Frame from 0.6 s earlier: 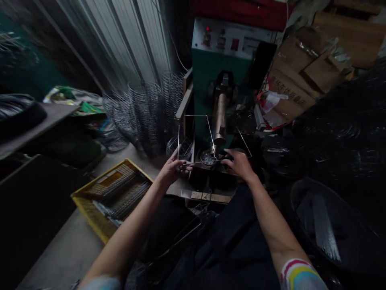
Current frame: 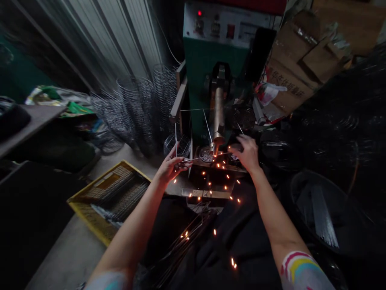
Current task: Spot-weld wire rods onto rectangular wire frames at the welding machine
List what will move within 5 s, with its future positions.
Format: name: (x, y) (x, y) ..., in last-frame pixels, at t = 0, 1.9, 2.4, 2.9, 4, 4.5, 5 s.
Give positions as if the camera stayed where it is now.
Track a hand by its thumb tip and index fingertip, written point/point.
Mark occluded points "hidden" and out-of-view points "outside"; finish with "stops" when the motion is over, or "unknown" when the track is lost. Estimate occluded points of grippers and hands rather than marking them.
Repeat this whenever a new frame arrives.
rectangular wire frame: (209, 137) hidden hidden (214, 190) (222, 171) (216, 171) (213, 168)
small metal piece: hidden hidden (312, 253) (298, 230) (226, 178) (220, 171) (218, 168)
right hand: (231, 148)/(235, 141) (323, 251)/(324, 250) (308, 247)/(308, 249) (297, 229)/(293, 230) (227, 176)/(227, 180) (220, 170)/(219, 175) (218, 166)/(218, 171)

